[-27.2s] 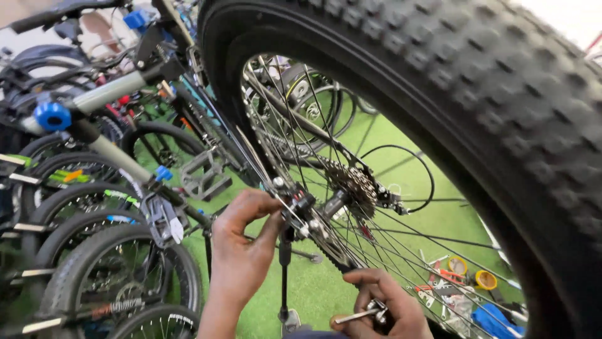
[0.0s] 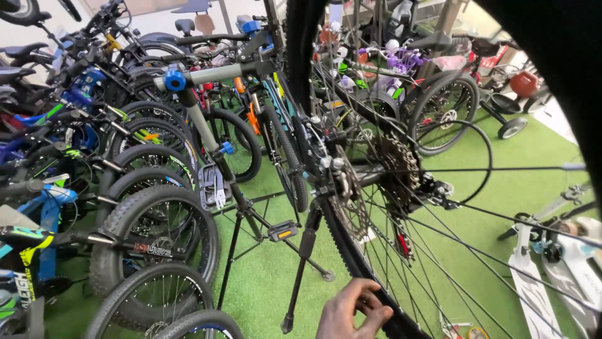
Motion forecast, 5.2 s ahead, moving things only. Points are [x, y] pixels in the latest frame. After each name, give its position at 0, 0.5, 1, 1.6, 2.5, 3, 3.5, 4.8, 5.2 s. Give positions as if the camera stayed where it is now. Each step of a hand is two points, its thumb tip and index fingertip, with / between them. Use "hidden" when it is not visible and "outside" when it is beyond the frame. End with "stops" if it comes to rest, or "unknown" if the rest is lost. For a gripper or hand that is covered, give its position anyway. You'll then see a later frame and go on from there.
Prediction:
folding hex key multi-tool: hidden hidden [316, 282] [327, 286] [468, 273] [460, 255] [409, 198] [368, 134] hidden
left hand: [387, 307]/[380, 290] [330, 270]/[339, 299] [300, 286]/[300, 292] [308, 259]/[305, 263] [351, 190]/[344, 148] [363, 195]/[356, 160] [366, 186]/[355, 146] [322, 134]/[328, 118] [325, 137]/[328, 121]

